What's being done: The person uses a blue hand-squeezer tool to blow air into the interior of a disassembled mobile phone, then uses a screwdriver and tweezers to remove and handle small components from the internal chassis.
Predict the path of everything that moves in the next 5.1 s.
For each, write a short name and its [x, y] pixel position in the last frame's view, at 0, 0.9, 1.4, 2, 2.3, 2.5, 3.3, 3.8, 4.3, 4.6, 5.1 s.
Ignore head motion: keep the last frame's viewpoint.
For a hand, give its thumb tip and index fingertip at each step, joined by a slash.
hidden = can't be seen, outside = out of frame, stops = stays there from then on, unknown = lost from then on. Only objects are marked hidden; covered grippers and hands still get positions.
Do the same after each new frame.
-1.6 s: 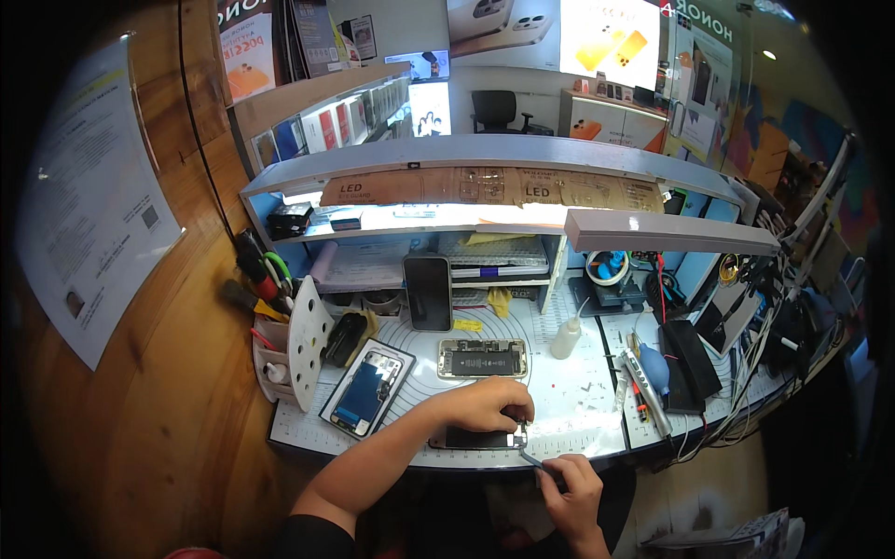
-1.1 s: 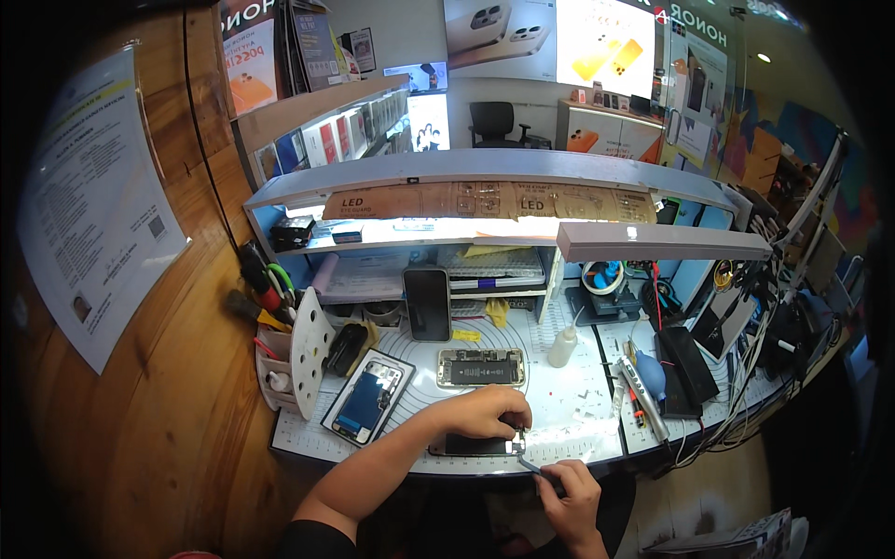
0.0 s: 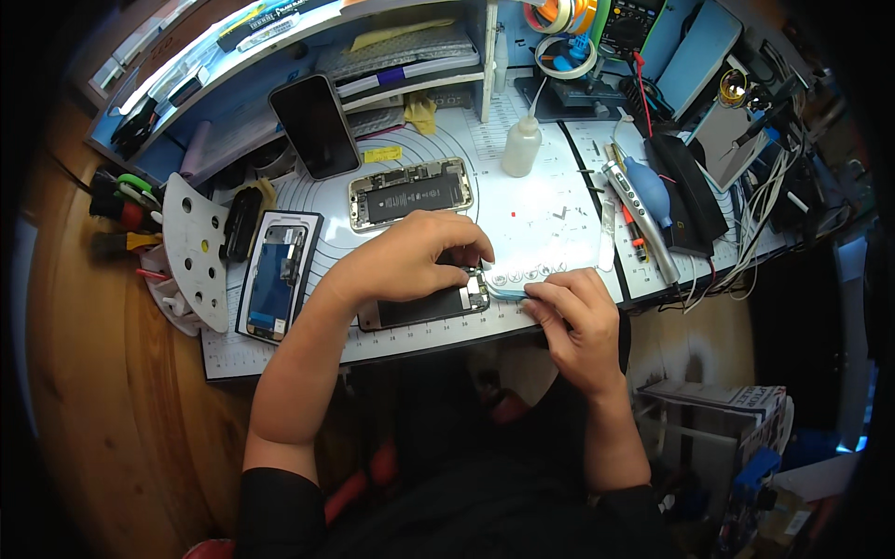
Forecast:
blue curved tweezers: [515, 293] [514, 292] [521, 277] [508, 266] [510, 265] [510, 263] [510, 262] [510, 261] [519, 270] [516, 272] [521, 283]
left hand: [463, 282]/[485, 258] [462, 283]/[485, 259] [460, 278]/[491, 239] [455, 281]/[494, 234] [454, 282]/[493, 234] [452, 282]/[491, 234] [451, 281]/[492, 236] [453, 284]/[491, 239] [458, 289]/[498, 247] [460, 293]/[495, 248] [463, 319]/[492, 251]
right hand: [531, 304]/[534, 289] [528, 301]/[533, 287] [531, 288]/[532, 270] [521, 280]/[522, 263] [520, 279]/[524, 261] [521, 278]/[524, 261] [523, 279]/[525, 262] [523, 279]/[525, 261] [535, 290]/[538, 270] [535, 291]/[537, 271] [531, 307]/[532, 277]

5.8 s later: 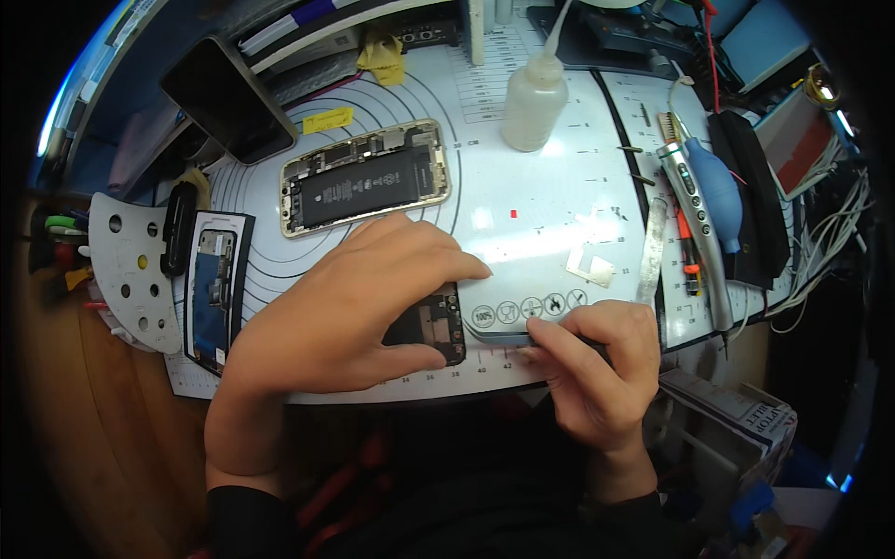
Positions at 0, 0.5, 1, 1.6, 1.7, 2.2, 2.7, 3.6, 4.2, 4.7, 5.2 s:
blue curved tweezers: [520, 338] [664, 278] [673, 299] stops
silver electric screwdriver: [699, 231] [699, 231] [710, 216] [775, 254] [769, 253] [775, 205] [695, 204] [694, 218] [703, 239] stops
orange and black screwdriver: [687, 246] [687, 246] [687, 246] [687, 246] [687, 246] [687, 246] [687, 246] [687, 246] [693, 244] [709, 251] [534, 386]
left hand: [434, 363]/[479, 275] [442, 297]/[457, 237] [438, 244]/[447, 200] [429, 229]/[440, 191] [429, 229]/[440, 191] [429, 229]/[440, 192] [420, 227]/[429, 192] [422, 227]/[432, 194] [425, 231]/[432, 196] [430, 235]/[436, 202] [476, 329]/[508, 291]
right hand: [539, 355]/[544, 326] [652, 278]/[668, 279] [713, 258]/[733, 235] [786, 249]/[767, 204] [783, 249]/[764, 202] [753, 233]/[762, 207] [689, 237]/[710, 227] [682, 291]/[693, 283] [684, 268]/[696, 272] [710, 274]/[722, 271] [559, 353]/[587, 324]

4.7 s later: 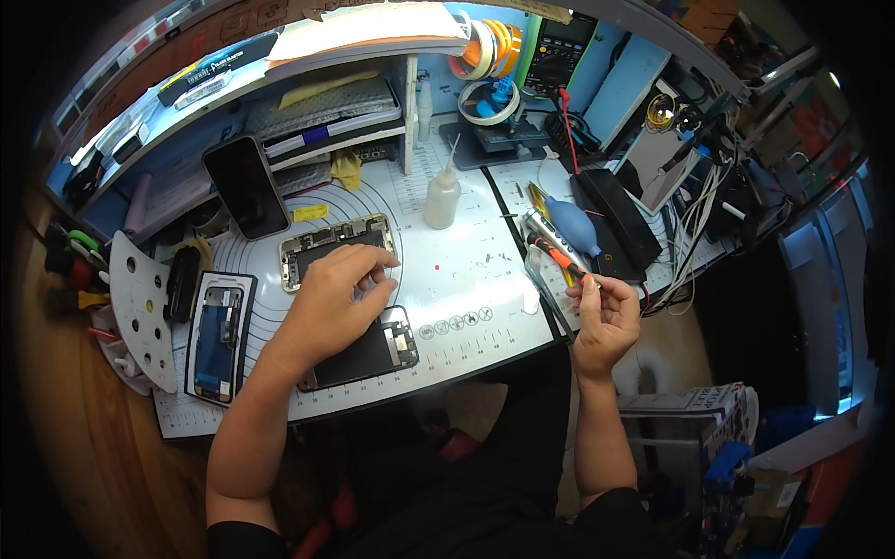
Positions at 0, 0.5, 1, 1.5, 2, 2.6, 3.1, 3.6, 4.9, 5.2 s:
orange and black screwdriver: [559, 259] [460, 326] [408, 256] [407, 268] [408, 270] [406, 276] [448, 253] [399, 280] [358, 293] [361, 292]
small screwdriver bit: hidden hidden hidden [504, 234] [471, 259] [470, 283] [432, 308] [417, 330] stops
left hand: [387, 287]/[389, 265] [424, 337]/[440, 306] [389, 269]/[401, 251] [395, 278]/[411, 260] [397, 280]/[414, 263] [389, 282]/[412, 261] [335, 240]/[323, 188] [323, 236]/[321, 191] [330, 237]/[333, 197] [355, 250]/[361, 205]
right hand: [585, 283]/[594, 278] [480, 343]/[491, 316] [524, 245]/[525, 245] [501, 241]/[501, 229] [482, 262]/[482, 245] [468, 281]/[468, 249] [453, 284]/[447, 255] [426, 318]/[459, 242] [400, 321]/[405, 282] [410, 316]/[422, 271]

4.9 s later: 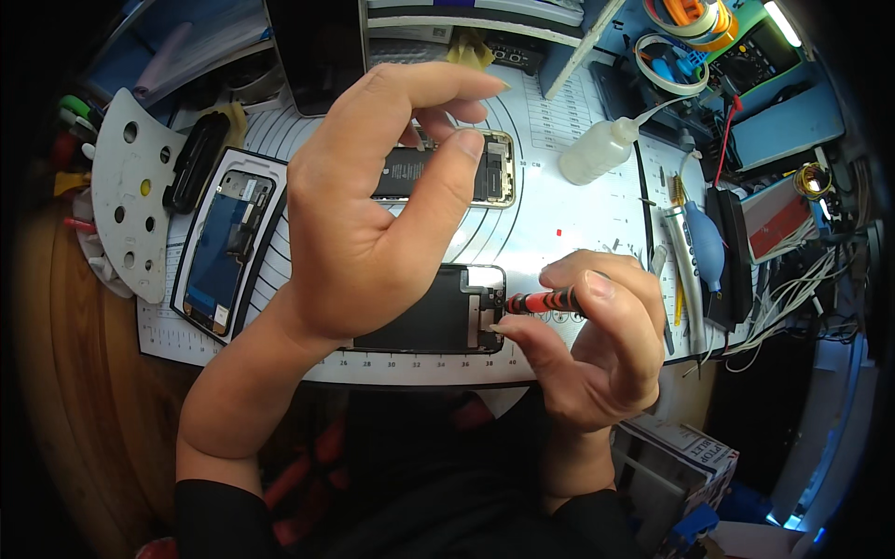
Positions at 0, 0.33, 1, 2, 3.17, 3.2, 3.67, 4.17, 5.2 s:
orange and black screwdriver: [550, 300] [563, 293] [543, 270] [462, 165] [436, 121] [435, 124] [458, 138] [470, 155] [571, 229]
small screwdriver bit: [501, 307] [502, 304] hidden [505, 255] [636, 176] stops
small screwdriver bit: [647, 201] [647, 201] [647, 201] [647, 201] [647, 201] [647, 201] [662, 211] [571, 218] hidden
left hand: [452, 142]/[478, 83] [483, 176]/[520, 113] [513, 295]/[584, 217] [479, 187]/[470, 150] [470, 140]/[456, 116] [470, 141]/[456, 118] [481, 139]/[483, 143] [481, 137]/[497, 163] [530, 280]/[543, 234]
right hand: [512, 303]/[572, 269] [531, 303]/[595, 258] [545, 288]/[594, 227] [554, 290]/[571, 284] [651, 179]/[651, 177] [649, 186]/[648, 184] [651, 221]/[664, 216] [565, 236]/[580, 220] [551, 261]/[581, 203]

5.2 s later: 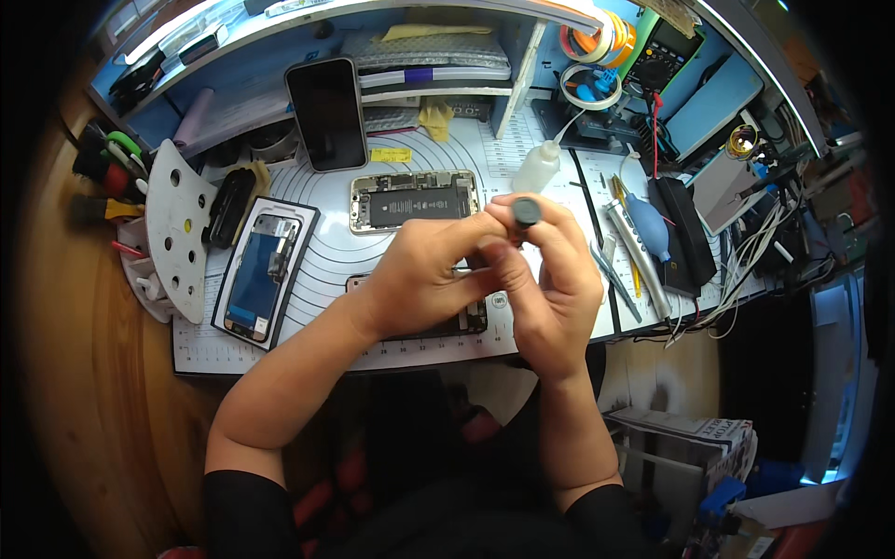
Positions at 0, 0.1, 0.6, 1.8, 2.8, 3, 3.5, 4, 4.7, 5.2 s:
orange and black screwdriver: [519, 224] [583, 239] [530, 244] [503, 256] [504, 260] [505, 260] [507, 252] [504, 239] [481, 203] [499, 231]
small screwdriver bit: hidden hidden [488, 290] [482, 292] hidden hidden hidden hidden [504, 261] hidden
left hand: [500, 268]/[503, 233] [496, 246]/[497, 217] [447, 170]/[458, 163] [455, 173]/[462, 166] [498, 281]/[534, 193] [496, 283]/[532, 198] [492, 287]/[533, 199] [496, 283]/[523, 222] [497, 242]/[498, 198] [500, 259]/[507, 232]
right hand: [505, 244]/[518, 202] [559, 237]/[550, 215] [549, 248]/[519, 222] [503, 269]/[533, 207] [499, 274]/[512, 228] [498, 274]/[511, 224] [500, 267]/[514, 228] [518, 277]/[542, 219] [537, 272]/[539, 263] [528, 280]/[535, 257]

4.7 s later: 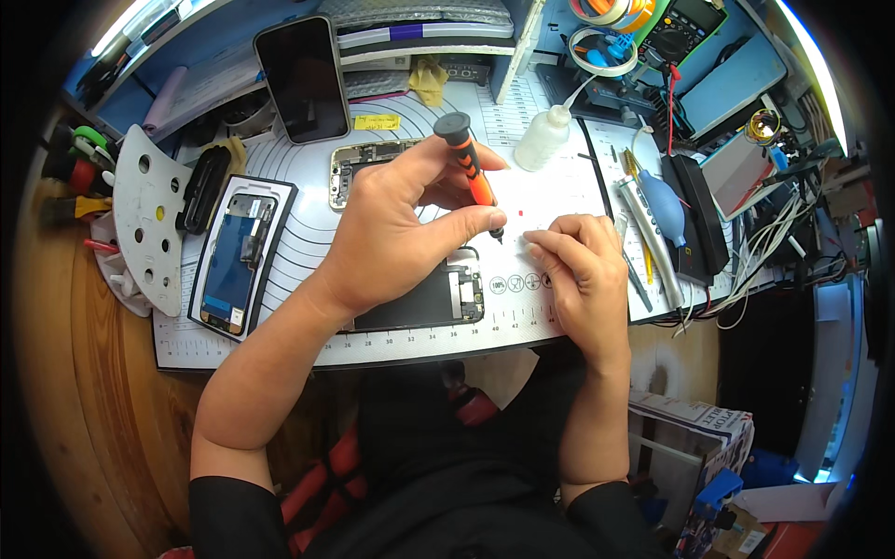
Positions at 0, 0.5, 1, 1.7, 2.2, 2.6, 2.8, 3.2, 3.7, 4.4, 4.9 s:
blue curved tweezers: [635, 277] [635, 277] [635, 277] [639, 265] [532, 311] [530, 300] [528, 302] [529, 305] [525, 313] [531, 317] [553, 316]
orange and black screwdriver: [473, 175] [494, 208] [628, 234] [639, 238] stops
small screwdriver bit: [501, 240] hidden hidden hidden [653, 289] stops
left hand: [492, 220]/[494, 168] [496, 240]/[504, 208] [475, 204]/[480, 176] [464, 236]/[475, 198] [464, 309]/[500, 242] [461, 312]/[499, 248] [462, 311]/[499, 247] [464, 314]/[512, 256] [464, 311]/[508, 252] [460, 308]/[507, 253] [482, 287]/[520, 238]
right hand: [537, 251]/[540, 242] [527, 262]/[536, 237] [633, 266]/[643, 261] [614, 268]/[626, 264] [529, 320]/[538, 307] [524, 316]/[536, 304] [523, 317]/[535, 305] [525, 316]/[535, 306] [521, 315]/[531, 306] [521, 317]/[534, 309] [536, 316]/[550, 305]

